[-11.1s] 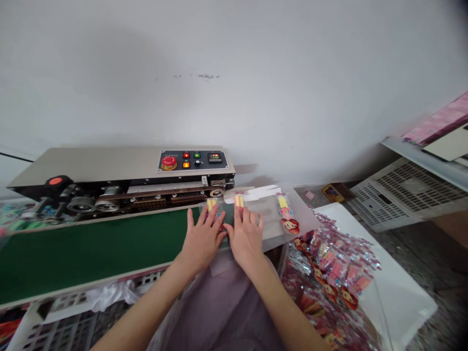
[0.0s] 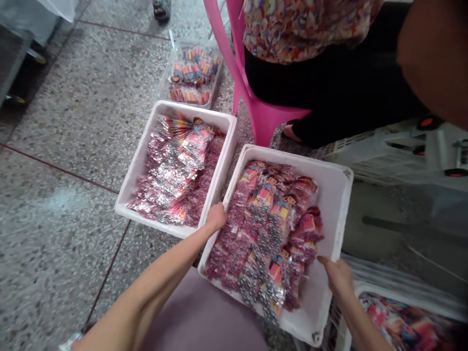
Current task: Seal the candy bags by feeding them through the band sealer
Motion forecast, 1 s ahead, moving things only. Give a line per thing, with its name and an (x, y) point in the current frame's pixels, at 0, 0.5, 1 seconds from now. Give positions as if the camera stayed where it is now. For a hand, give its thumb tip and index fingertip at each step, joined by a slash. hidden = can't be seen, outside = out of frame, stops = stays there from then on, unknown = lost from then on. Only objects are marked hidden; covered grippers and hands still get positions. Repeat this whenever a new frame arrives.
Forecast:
white bin of shiny pink candy bags: (274, 239) (277, 261) (239, 250)
left hand: (227, 212)/(222, 210) (208, 224)/(207, 220) (145, 207)/(149, 207)
right hand: (320, 257)/(322, 255) (339, 297)/(341, 301) (331, 312)/(335, 309)

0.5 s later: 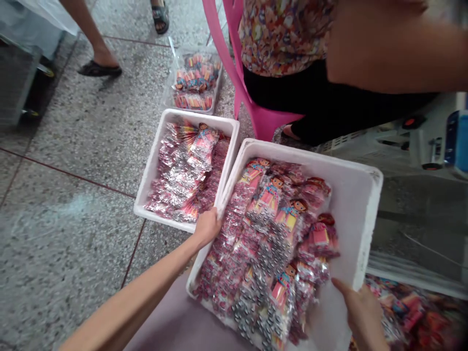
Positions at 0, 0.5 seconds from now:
white bin of shiny pink candy bags: (282, 249) (250, 238)
left hand: (219, 219)/(218, 216) (170, 207)/(173, 207)
right hand: (336, 276)/(338, 280) (326, 282)/(331, 283)

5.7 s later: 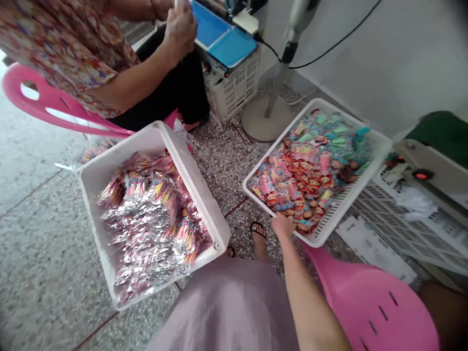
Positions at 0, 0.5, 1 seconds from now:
white slotted basket of colorful candy bags: (316, 171) (290, 210) (288, 219)
right hand: (274, 216)/(274, 216) (262, 262)/(263, 259) (261, 263)/(268, 263)

